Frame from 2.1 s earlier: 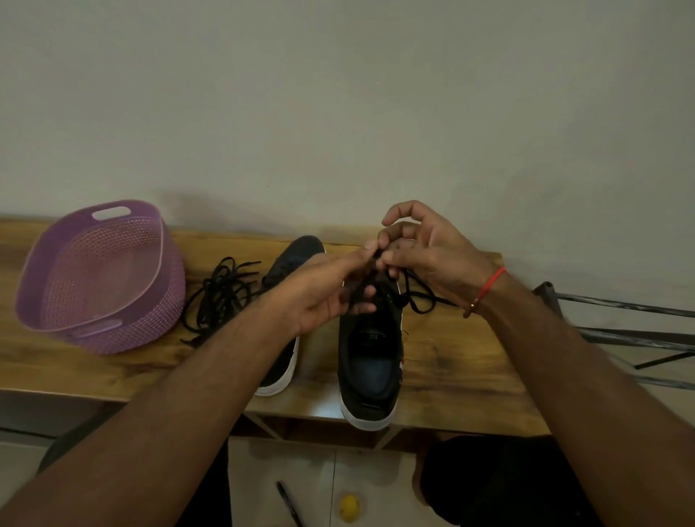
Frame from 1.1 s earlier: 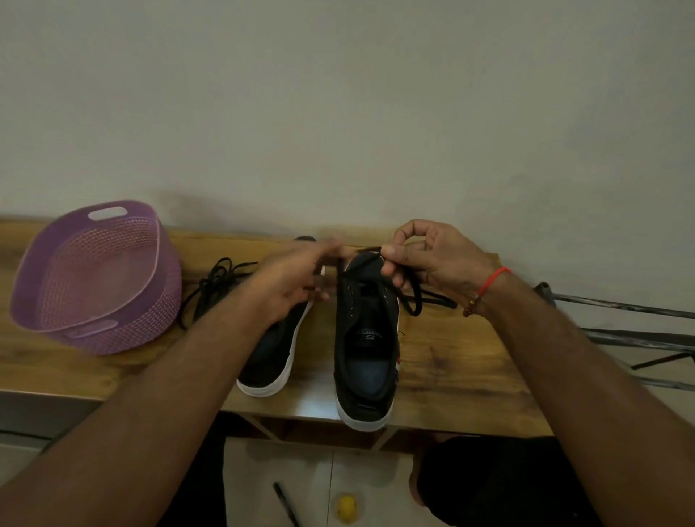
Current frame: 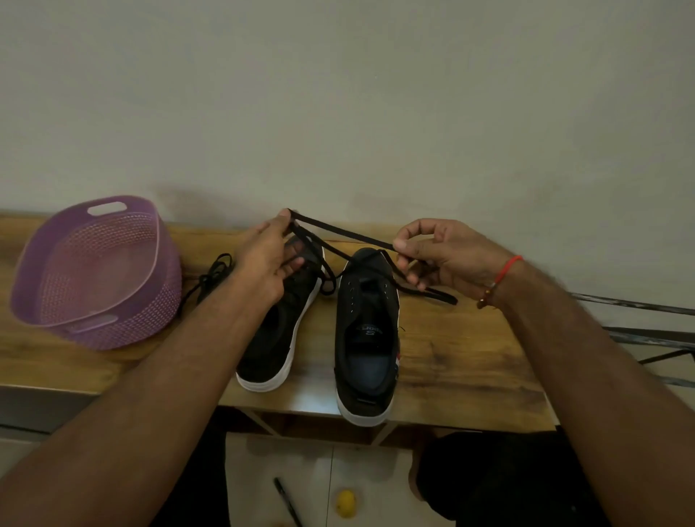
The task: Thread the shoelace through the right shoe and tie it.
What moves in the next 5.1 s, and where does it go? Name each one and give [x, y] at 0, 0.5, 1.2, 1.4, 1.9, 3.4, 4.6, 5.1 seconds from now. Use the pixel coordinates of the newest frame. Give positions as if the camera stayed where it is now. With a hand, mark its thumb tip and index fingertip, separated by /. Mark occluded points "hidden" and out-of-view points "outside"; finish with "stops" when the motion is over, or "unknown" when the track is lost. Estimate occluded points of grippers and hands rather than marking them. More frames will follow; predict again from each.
black shoelace: [353, 248] [375, 268] [353, 283] [375, 288] [366, 286] [340, 277] [344, 275] [342, 270]
black sneaker with white sole: [367, 337] [367, 337] [359, 358] [361, 359] [361, 359] [359, 358] [363, 361] [364, 364]
left hand: [288, 213]/[290, 218] [329, 243]/[337, 234] [348, 303]/[343, 300] [329, 266]/[341, 262] [351, 268]/[349, 265] [343, 297]/[344, 315] [342, 289]/[342, 294] [329, 230]/[333, 228]
right hand: [395, 249]/[395, 247] [420, 220]/[415, 214] [380, 298]/[367, 282] [398, 248]/[400, 251] [368, 264]/[367, 261] [359, 291]/[352, 286] [360, 293]/[353, 276] [348, 288]/[342, 289]

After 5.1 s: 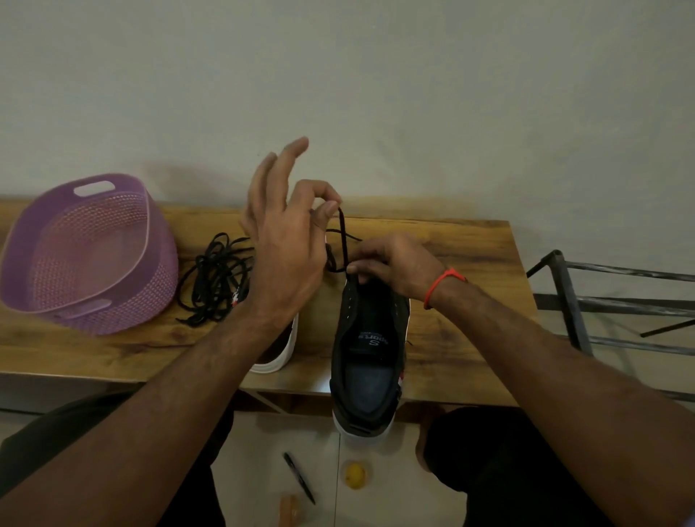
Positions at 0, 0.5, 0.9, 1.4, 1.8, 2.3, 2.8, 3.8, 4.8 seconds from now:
black shoelace: [343, 244] [340, 240] [352, 233] [342, 243] [335, 229] [294, 261] [374, 242] [399, 272] [397, 274]
left hand: [328, 202]/[332, 200] [316, 191]/[323, 187] [349, 256]/[350, 239] [353, 250]/[345, 251] [333, 186]/[334, 172] [228, 138]/[230, 144] [386, 250]/[377, 228] [397, 283]/[396, 277] [395, 286]/[394, 283]
right hand: [351, 264]/[344, 265] [346, 263]/[339, 261] [353, 230]/[347, 233] [354, 247]/[363, 244] [349, 280]/[356, 272] [357, 289]/[362, 281] [365, 216]/[368, 212] [401, 283]/[403, 290] [406, 281]/[403, 287]

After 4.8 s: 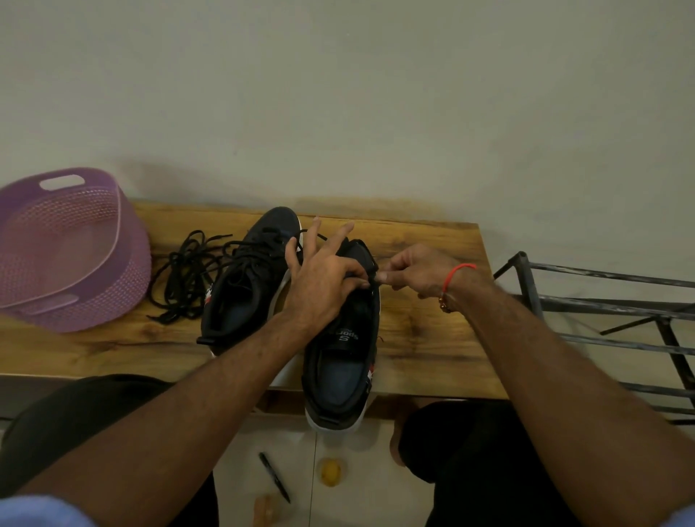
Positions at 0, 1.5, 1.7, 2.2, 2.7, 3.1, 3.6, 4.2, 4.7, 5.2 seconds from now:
black shoelace: [369, 272] [362, 272] [384, 280] [391, 281] [405, 281] [364, 272] [372, 282] [373, 288] [373, 290] [384, 293]
black sneaker with white sole: [343, 335] [331, 337] [330, 337] [328, 338] [328, 339] [336, 344] stops
left hand: [367, 283]/[366, 281] [350, 291]/[308, 218] [349, 290]/[305, 216] [345, 290]/[305, 220] [342, 291]/[309, 224] [321, 280]/[323, 272] [328, 284]/[330, 269] [327, 286]/[326, 277] [324, 286]/[323, 277] [326, 274]/[312, 288]
right hand: [377, 278]/[375, 284] [371, 289]/[375, 288] [437, 268]/[439, 257] [418, 271]/[432, 269] [430, 277]/[431, 271] [372, 290]/[377, 288] [374, 285]/[379, 281] [367, 288]/[376, 287] [368, 287]/[373, 284] [364, 284]/[374, 299]

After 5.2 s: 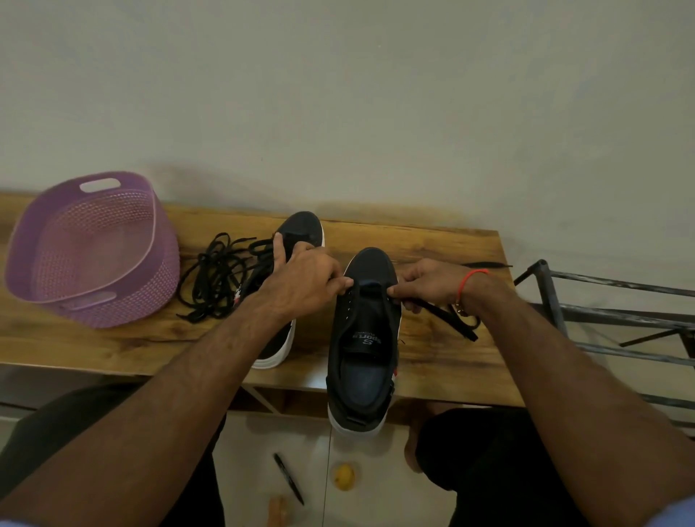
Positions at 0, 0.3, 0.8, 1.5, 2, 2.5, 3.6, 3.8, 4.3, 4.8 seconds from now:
black shoelace: [407, 298] [411, 290] [402, 231] outside outside outside [496, 105] [417, 277] [389, 297] [342, 300]
left hand: [351, 278]/[337, 292] [360, 256]/[344, 283] [320, 49]/[409, 160] unknown
right hand: [387, 289]/[398, 304] [390, 279]/[390, 284] [479, 77]/[432, 166] outside unknown

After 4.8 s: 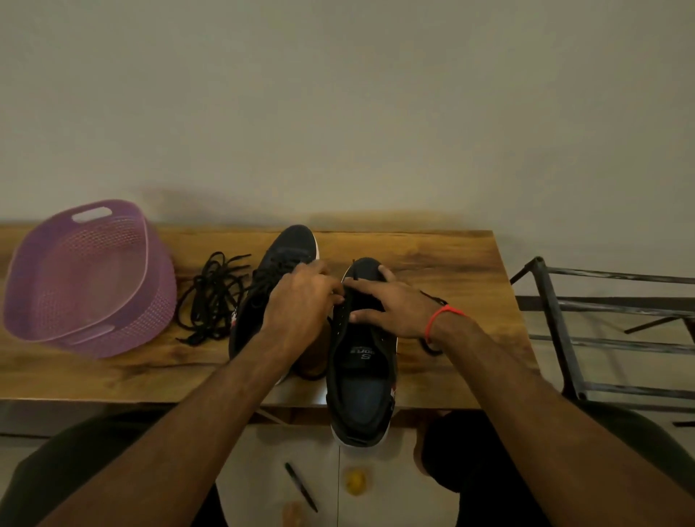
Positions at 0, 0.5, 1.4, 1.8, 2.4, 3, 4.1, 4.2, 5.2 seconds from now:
black shoelace: [339, 315] [334, 318] [319, 330] [317, 327] [321, 322] [337, 293] hidden hidden hidden
black sneaker with white sole: [362, 352] [354, 352] [356, 365] [369, 364] [384, 361] [402, 453] stops
left hand: [341, 291]/[343, 284] [335, 302]/[334, 295] [342, 295]/[341, 320] [303, 274]/[300, 274] [303, 310]/[294, 295] [332, 257]/[330, 244] unknown
right hand: [350, 312]/[344, 276] [346, 314]/[338, 281] [348, 311]/[344, 282] [351, 313]/[342, 282] [351, 313]/[341, 282] [376, 267]/[365, 251] unknown

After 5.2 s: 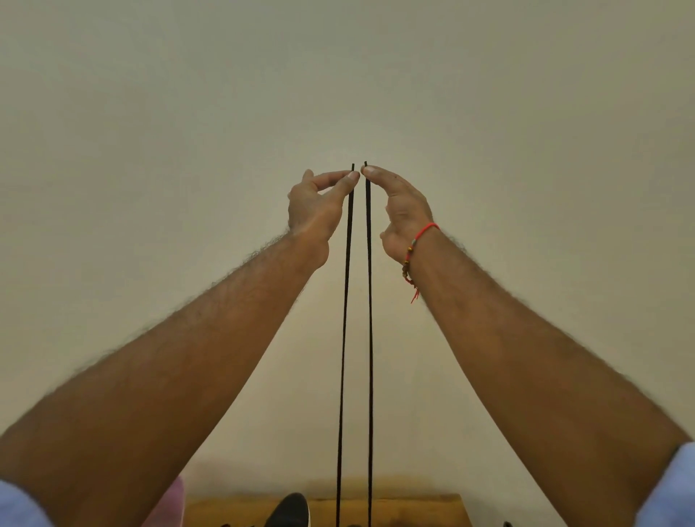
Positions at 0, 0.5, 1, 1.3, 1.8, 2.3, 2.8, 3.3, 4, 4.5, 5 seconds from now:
black shoelace: [357, 342] [352, 340] [348, 350] [344, 423] outside outside outside outside outside outside outside
right hand: [360, 172]/[362, 171] [354, 171]/[355, 172] [352, 197]/[357, 198] [383, 276]/[383, 277] [377, 482]/[375, 480] outside outside outside outside outside outside

